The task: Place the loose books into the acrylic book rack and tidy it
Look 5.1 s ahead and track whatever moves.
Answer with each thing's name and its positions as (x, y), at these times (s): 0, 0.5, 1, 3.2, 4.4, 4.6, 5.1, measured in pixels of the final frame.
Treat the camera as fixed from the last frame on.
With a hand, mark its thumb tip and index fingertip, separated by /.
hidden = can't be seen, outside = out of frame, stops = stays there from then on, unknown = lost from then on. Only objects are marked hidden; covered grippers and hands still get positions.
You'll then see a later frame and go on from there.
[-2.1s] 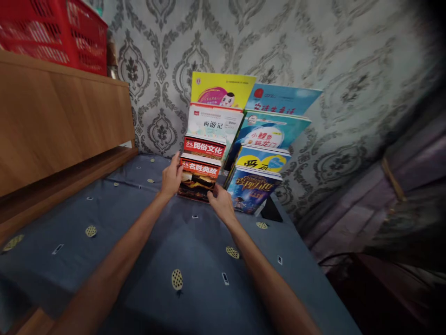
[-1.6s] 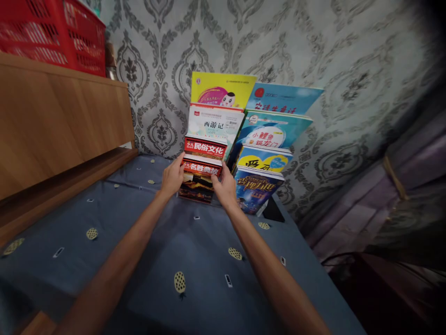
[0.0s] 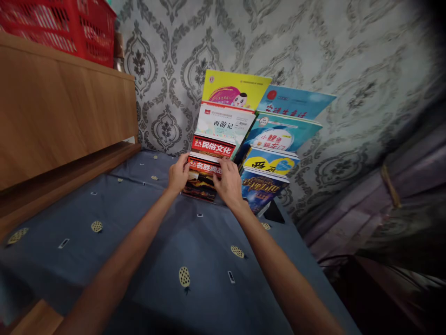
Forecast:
left hand: (188, 164)/(192, 154) (188, 165)/(190, 150) (192, 162)/(195, 152) (173, 161)/(182, 154) (193, 154)/(193, 140) (212, 166)/(214, 150) (215, 167)/(215, 155)
right hand: (215, 173)/(215, 159) (216, 173)/(215, 159) (217, 172)/(217, 157) (216, 193)/(219, 184) (215, 202)/(219, 191) (211, 224)/(211, 212) (205, 227)/(203, 214)

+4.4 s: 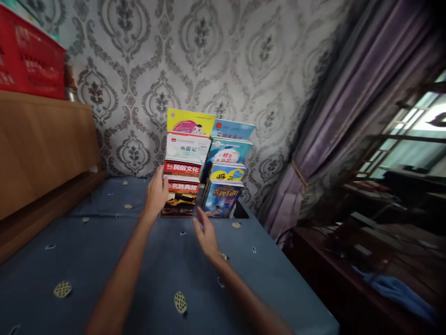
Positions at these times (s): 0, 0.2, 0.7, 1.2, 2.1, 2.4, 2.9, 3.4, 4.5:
left hand: (168, 179)/(166, 165) (187, 186)/(186, 172) (189, 186)/(187, 176) (189, 186)/(187, 176) (171, 187)/(167, 182) (171, 185)/(168, 182) (173, 184)/(169, 182) (172, 183)/(169, 183) (128, 201)/(143, 194)
right hand: (195, 218)/(196, 206) (195, 240)/(193, 228) (191, 244)/(186, 232) (191, 243)/(186, 231) (193, 203)/(197, 191) (196, 203)/(199, 187) (195, 202)/(196, 187) (195, 202)/(195, 186) (192, 231)/(188, 225)

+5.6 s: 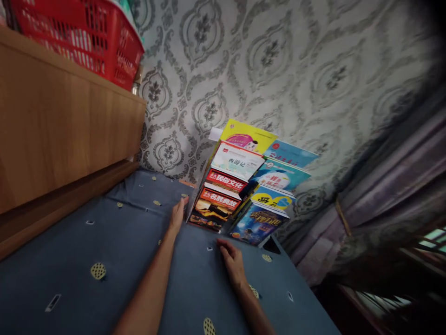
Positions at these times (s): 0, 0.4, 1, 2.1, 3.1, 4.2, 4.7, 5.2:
left hand: (182, 197)/(189, 198) (188, 199)/(187, 194) (214, 197)/(216, 186) (214, 175)/(215, 160) (225, 153)/(231, 139) (228, 139)/(224, 131) unknown
right hand: (220, 246)/(216, 241) (224, 245)/(218, 240) (225, 203)/(226, 189) (235, 185)/(239, 172) (246, 170)/(249, 154) (242, 161)/(250, 147) (245, 162)/(252, 148) (256, 161)/(257, 150)

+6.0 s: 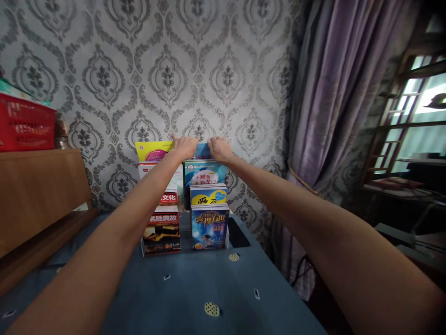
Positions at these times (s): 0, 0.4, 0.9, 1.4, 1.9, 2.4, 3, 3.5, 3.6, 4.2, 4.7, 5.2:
left hand: (193, 146)/(195, 148) (197, 142)/(198, 145) (187, 166)/(187, 164) (187, 164)/(187, 165) (188, 162)/(191, 163) (188, 166)/(194, 161) (194, 190)/(200, 186) (193, 193)/(200, 185) (192, 198)/(201, 189) (193, 222)/(203, 209) (194, 221)/(203, 208) (199, 222)/(205, 205)
right hand: (208, 142)/(209, 145) (208, 141)/(209, 143) (223, 160)/(221, 162) (220, 161)/(218, 156) (212, 165)/(209, 160) (217, 167)/(211, 156) (219, 192)/(212, 182) (221, 192)/(212, 182) (223, 197)/(217, 184) (224, 223)/(221, 204) (222, 222)/(221, 204) (223, 217)/(225, 201)

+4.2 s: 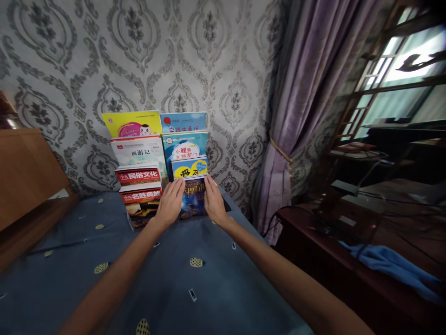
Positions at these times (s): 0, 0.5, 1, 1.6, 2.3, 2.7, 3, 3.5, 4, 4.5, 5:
left hand: (177, 194)/(186, 181) (179, 193)/(187, 180) (183, 194)/(187, 177) (183, 180)/(172, 166) (181, 190)/(174, 174) (181, 204)/(182, 188) (178, 200)/(181, 183) (176, 198)/(181, 182) (148, 214)/(156, 198) (138, 203)/(137, 188) (134, 199)/(134, 184)
right hand: (207, 192)/(204, 175) (205, 191)/(204, 175) (206, 187)/(208, 172) (205, 168)/(207, 159) (211, 176)/(211, 166) (202, 201)/(197, 186) (201, 194)/(197, 179) (202, 193)/(195, 177) (204, 204)/(194, 189) (159, 208)/(158, 190) (158, 208)/(158, 190)

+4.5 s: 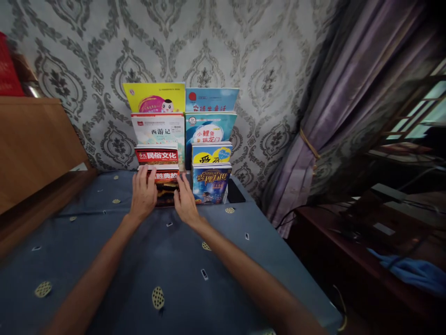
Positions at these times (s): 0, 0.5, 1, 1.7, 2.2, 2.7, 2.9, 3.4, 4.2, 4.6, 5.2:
black smartphone: (235, 193) (235, 193) (235, 193) (235, 193) (233, 191) (233, 189) (235, 190) (237, 199) (239, 221) (244, 223) (244, 223)
left hand: (155, 184)/(155, 169) (152, 180)/(152, 165) (153, 178)/(152, 161) (159, 213)/(165, 200) (169, 234)/(173, 226) (168, 233)/(174, 226) (169, 233)/(174, 226) (167, 231)/(172, 222) (169, 179)/(166, 162) (171, 179)/(171, 165) (172, 177)/(173, 165)
right hand: (176, 191)/(175, 173) (175, 191)/(176, 174) (176, 192)/(175, 174) (233, 210)/(227, 207) (230, 199)/(241, 191) (229, 195)/(241, 192) (230, 197)/(242, 194) (235, 206)/(249, 199) (234, 231)/(244, 215) (199, 197)/(204, 177) (196, 175)/(199, 162)

